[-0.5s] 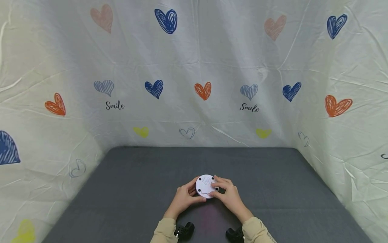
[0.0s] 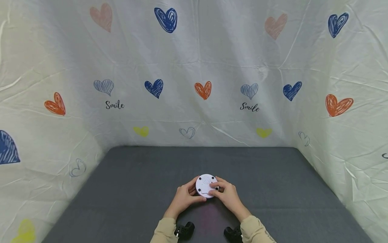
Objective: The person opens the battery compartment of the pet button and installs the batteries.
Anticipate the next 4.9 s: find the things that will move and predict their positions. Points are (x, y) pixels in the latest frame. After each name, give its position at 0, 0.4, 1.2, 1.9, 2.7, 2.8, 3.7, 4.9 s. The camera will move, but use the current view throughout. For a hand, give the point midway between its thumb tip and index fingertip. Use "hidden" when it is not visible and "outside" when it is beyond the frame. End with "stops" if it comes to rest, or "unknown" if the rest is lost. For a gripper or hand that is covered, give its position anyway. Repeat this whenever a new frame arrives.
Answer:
right hand: (197, 186) (197, 186) (203, 182) (202, 184) (205, 183) (205, 184) (208, 174) (204, 183)

